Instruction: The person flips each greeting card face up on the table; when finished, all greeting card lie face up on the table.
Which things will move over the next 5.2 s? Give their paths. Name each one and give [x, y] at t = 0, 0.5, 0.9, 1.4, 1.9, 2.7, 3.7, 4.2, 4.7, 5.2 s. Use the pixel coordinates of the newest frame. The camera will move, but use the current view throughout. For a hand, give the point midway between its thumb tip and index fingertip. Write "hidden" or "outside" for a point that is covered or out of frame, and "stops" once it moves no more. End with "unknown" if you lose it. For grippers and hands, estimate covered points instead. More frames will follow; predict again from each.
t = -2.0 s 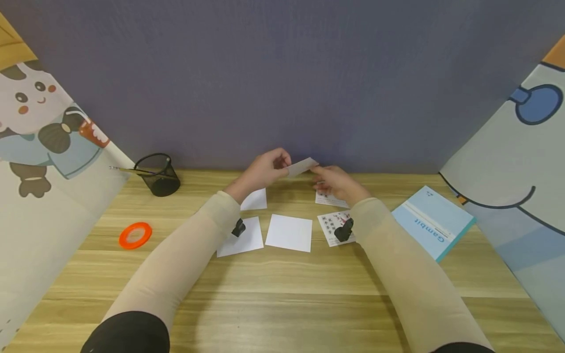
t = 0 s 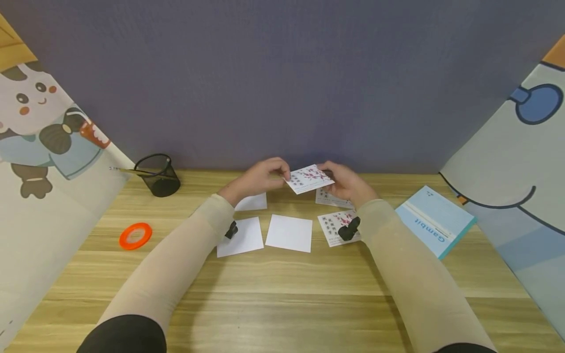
white greeting card with pink blossoms: [309, 178] [303, 180] [303, 179] [299, 178] [297, 180] [293, 186] [292, 189] [294, 190] [306, 187] [306, 187]
left hand: [287, 181] [284, 181] [283, 180] [281, 162] [283, 169] [282, 185] [281, 192] [281, 192] [278, 185] [255, 188]
right hand: [318, 168] [315, 171] [314, 170] [311, 168] [310, 166] [304, 175] [301, 180] [301, 181] [295, 176] [277, 177]

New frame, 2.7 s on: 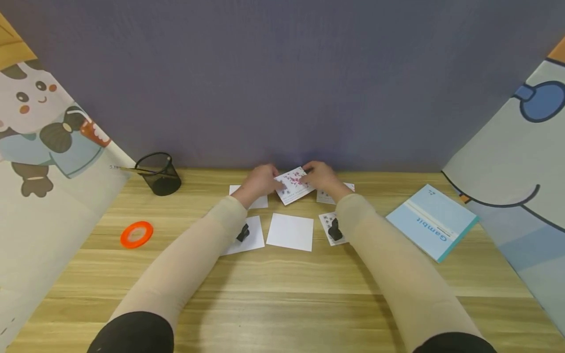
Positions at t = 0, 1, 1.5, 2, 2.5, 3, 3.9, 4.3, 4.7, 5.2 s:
white greeting card with pink blossoms: [293, 185] [293, 189] [295, 190] [306, 187] stops
left hand: [283, 184] [282, 191] [282, 191] [279, 184] [256, 187] [247, 190] [243, 195] stops
right hand: [305, 174] [302, 179] [302, 180] [296, 175] [278, 176] [266, 183] [264, 185] [266, 188] stops

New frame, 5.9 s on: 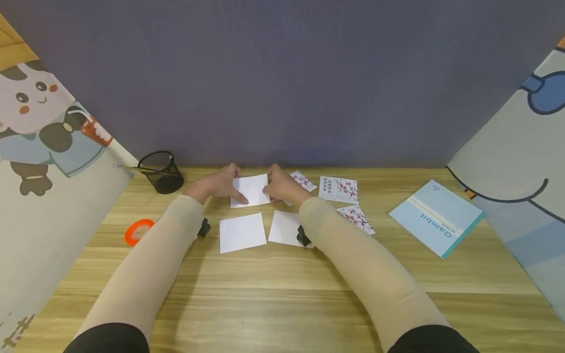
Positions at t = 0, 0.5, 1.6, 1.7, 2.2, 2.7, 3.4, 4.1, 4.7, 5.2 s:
white greeting card with pink blossoms: [250, 191] [251, 190] [254, 177] [254, 176] [254, 172] [250, 171] [249, 171] [247, 181] [242, 190] [240, 193]
left hand: [245, 190] [242, 187] [240, 171] [240, 170] [234, 163] [232, 169] [233, 170] [237, 180] [235, 189] [233, 194]
right hand: [269, 182] [270, 181] [275, 173] [275, 173] [274, 170] [271, 169] [274, 161] [266, 170] [260, 181] [258, 185]

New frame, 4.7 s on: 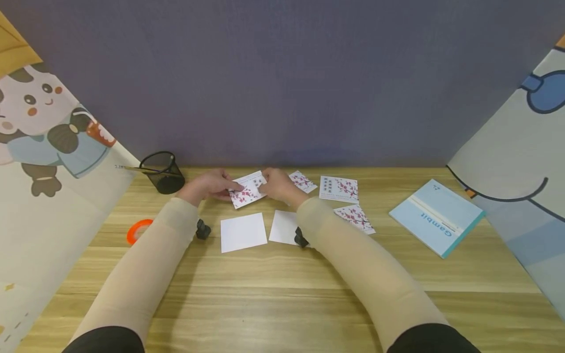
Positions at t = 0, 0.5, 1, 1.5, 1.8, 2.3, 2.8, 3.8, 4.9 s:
left hand: [239, 188] [237, 193] [237, 195] [237, 193] [237, 193] [250, 192] [288, 219] [286, 227] [287, 225]
right hand: [263, 180] [262, 184] [260, 188] [262, 189] [262, 188] [269, 187] [299, 195] [311, 209] [309, 220]

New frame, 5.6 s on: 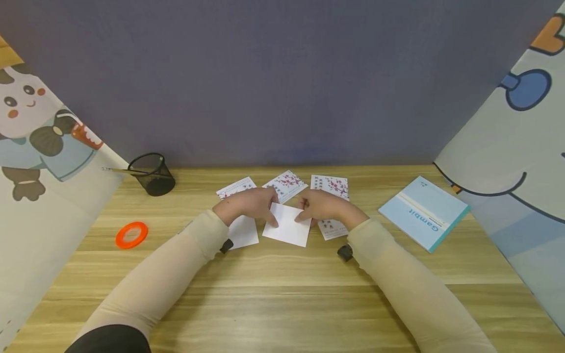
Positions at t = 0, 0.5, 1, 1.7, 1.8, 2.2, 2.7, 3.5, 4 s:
white greeting card with pink blossoms: [287, 225] [287, 221] [285, 213] [289, 194] [290, 191] [293, 178] [295, 179] [296, 184] [294, 187]
left hand: [279, 215] [277, 210] [275, 203] [276, 190] [278, 189] [280, 187] [282, 193] [282, 200] [286, 202]
right hand: [302, 217] [300, 212] [298, 205] [303, 185] [305, 181] [309, 173] [310, 170] [309, 172] [308, 176]

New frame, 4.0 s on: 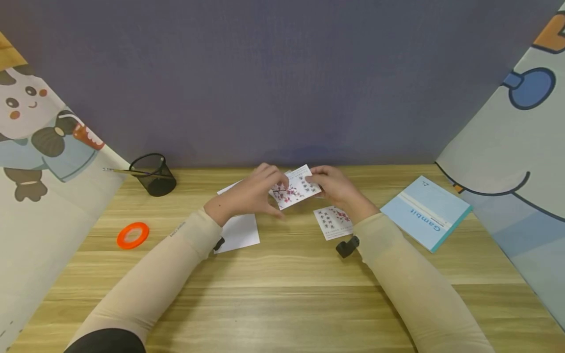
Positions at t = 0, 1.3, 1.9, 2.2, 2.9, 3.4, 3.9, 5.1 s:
white greeting card with pink blossoms: [295, 187] [288, 215] [288, 227] [288, 230] [288, 231] [286, 239] stops
left hand: [287, 202] [282, 207] [281, 219] [281, 220] [269, 216] [245, 220] [235, 230] [234, 232]
right hand: [309, 176] [298, 198] [296, 213] [298, 216] [298, 213] [279, 212] [253, 217] [250, 226]

